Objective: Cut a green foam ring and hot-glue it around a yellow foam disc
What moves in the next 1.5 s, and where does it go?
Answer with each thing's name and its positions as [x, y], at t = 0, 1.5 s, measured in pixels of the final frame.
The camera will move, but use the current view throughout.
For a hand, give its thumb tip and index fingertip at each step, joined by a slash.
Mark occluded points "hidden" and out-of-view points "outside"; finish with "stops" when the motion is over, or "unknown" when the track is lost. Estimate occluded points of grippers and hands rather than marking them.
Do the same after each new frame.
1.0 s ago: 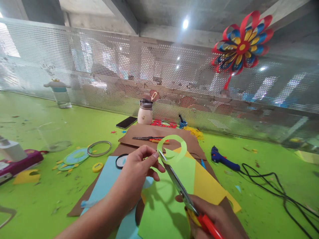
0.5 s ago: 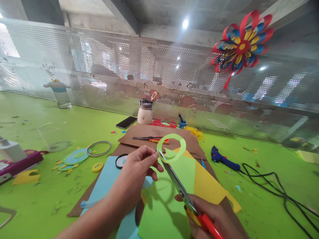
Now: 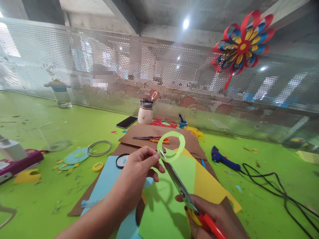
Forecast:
right hand: [187, 222]/[176, 204] [186, 229]/[176, 204]

